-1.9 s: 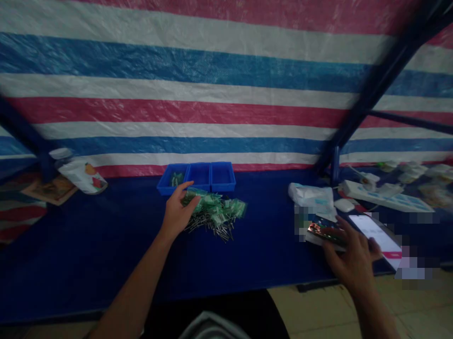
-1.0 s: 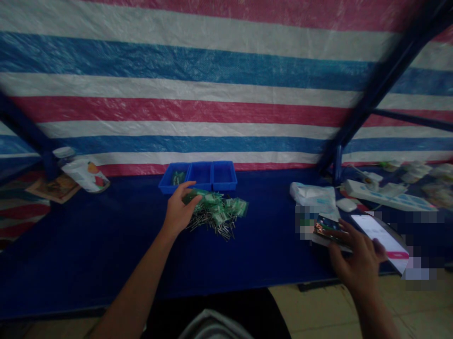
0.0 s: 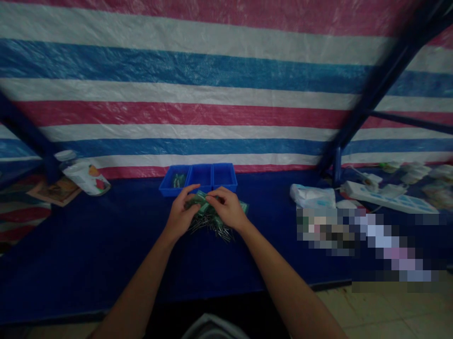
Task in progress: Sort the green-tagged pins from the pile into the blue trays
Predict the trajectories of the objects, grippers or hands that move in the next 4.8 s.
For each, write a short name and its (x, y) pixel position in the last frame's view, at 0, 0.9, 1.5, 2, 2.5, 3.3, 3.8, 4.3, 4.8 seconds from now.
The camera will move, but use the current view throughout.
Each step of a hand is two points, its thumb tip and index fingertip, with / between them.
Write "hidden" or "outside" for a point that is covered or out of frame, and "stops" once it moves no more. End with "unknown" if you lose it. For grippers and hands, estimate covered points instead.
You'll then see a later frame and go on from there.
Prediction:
small green plastic packet: (200, 199) (200, 197) (202, 200) (177, 179) stops
left hand: (203, 202)/(201, 185) (192, 195)/(198, 195) (201, 197)/(198, 190) (172, 182)/(165, 176) (180, 187)/(178, 185) (196, 202)/(199, 200) (208, 204)/(205, 186) (201, 197)/(196, 184) (200, 196)/(193, 183)
right hand: (206, 197)/(204, 198) (206, 196)/(207, 185) (206, 194)/(209, 199) (211, 195)/(210, 190) (208, 201)/(203, 194) (212, 207)/(208, 205) (211, 197)/(204, 194) (257, 213)/(256, 211) (284, 224)/(287, 227)

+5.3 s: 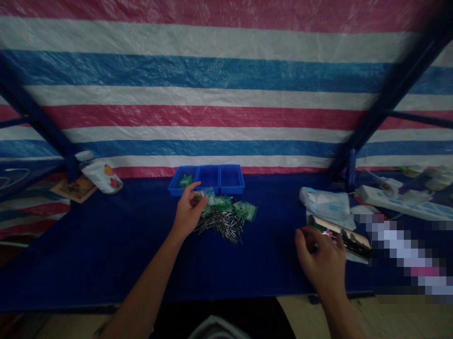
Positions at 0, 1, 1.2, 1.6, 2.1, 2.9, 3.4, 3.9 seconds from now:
small green plastic packet: (206, 197) (212, 201) (211, 201) (190, 178) (186, 181) stops
left hand: (208, 197)/(201, 183) (215, 206)/(212, 198) (214, 205)/(211, 203) (190, 180)/(193, 177) (192, 188)/(194, 186) (210, 214)/(213, 214) (214, 223)/(214, 222) (213, 213)/(213, 216)
right hand: (296, 232)/(299, 233) (219, 204)/(218, 207) (219, 206)/(217, 207) (225, 198)/(222, 198) (225, 199)/(223, 201) (224, 208)/(225, 211) (221, 222)/(220, 220) (217, 210)/(217, 209)

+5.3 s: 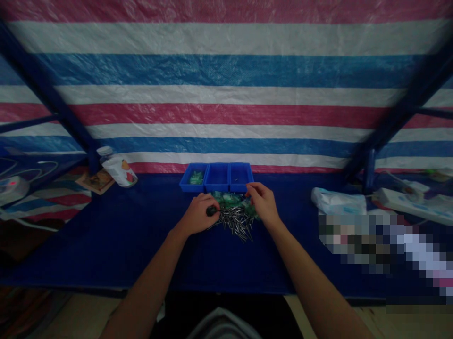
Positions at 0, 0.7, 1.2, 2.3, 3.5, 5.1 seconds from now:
left hand: (217, 212)/(218, 212) (219, 214)/(219, 215) (217, 212)/(218, 214) (214, 210)/(219, 211) (217, 203)/(218, 205) (212, 193)/(213, 198)
right hand: (246, 184)/(245, 186) (334, 253)/(366, 244) (341, 254)/(368, 244) (226, 209)/(225, 206) (229, 201)/(226, 200) (288, 219)/(286, 212)

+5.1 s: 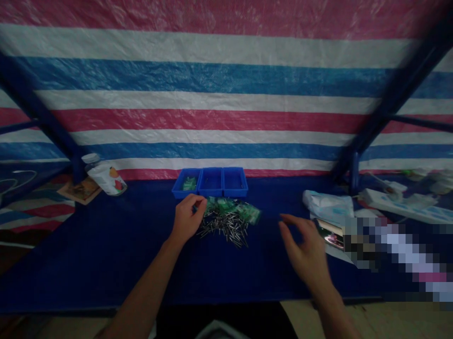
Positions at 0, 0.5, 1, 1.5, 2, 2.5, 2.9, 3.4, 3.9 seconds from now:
left hand: (205, 200)/(206, 204) (207, 201)/(207, 205) (206, 201)/(208, 205) (207, 208)/(208, 210) (213, 222)/(216, 223) (213, 223)/(217, 224) (215, 225)/(217, 225) (216, 225)/(217, 225) (214, 220)/(215, 222)
right hand: (281, 223)/(279, 216) (336, 248)/(349, 234) (336, 251)/(347, 237) (221, 217)/(222, 215) (221, 206)/(226, 213) stops

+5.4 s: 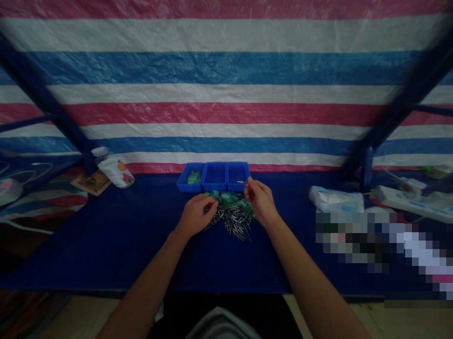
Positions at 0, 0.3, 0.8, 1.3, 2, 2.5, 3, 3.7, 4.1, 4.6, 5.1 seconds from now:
thin metal pin: hidden hidden hidden hidden hidden hidden hidden hidden (220, 203) (223, 201) (223, 179)
left hand: (216, 202)/(214, 209) (217, 204)/(216, 210) (216, 218)/(220, 216) (215, 218)/(220, 216) (214, 218)/(219, 216) (214, 217)/(219, 216) (214, 218)/(218, 215) (214, 206)/(214, 207) (216, 205)/(215, 203) (220, 204)/(220, 207) (211, 196)/(212, 202)
right hand: (246, 179)/(247, 188) (248, 177)/(245, 184) (234, 192)/(232, 194) (230, 195)/(227, 197) (228, 197)/(225, 198) (228, 198)/(225, 198) (227, 201)/(223, 202) (221, 204)/(222, 208) (224, 201)/(222, 204) (226, 200)/(224, 204) (226, 183)/(226, 187)

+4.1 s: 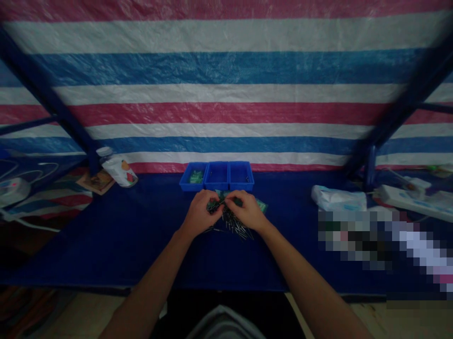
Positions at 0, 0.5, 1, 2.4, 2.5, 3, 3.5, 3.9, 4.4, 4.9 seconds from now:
thin metal pin: (222, 202) (225, 200) (225, 178) (217, 175) (217, 175) hidden hidden hidden hidden hidden
thin metal pin: (217, 230) (217, 230) (217, 230) (244, 249) (243, 246) (226, 215) (215, 194) (229, 183) (246, 174) (239, 176)
left hand: (219, 204)/(218, 202) (223, 203)/(223, 205) (213, 195)/(214, 201) (239, 248)/(242, 251) (239, 246)/(241, 249) (214, 190)/(218, 192) (213, 197)/(216, 189) (211, 191)/(213, 189) (211, 193)/(214, 193) (213, 194)/(215, 194)
right hand: (226, 200)/(225, 203) (228, 199)/(227, 203) (228, 182)/(228, 186) unknown

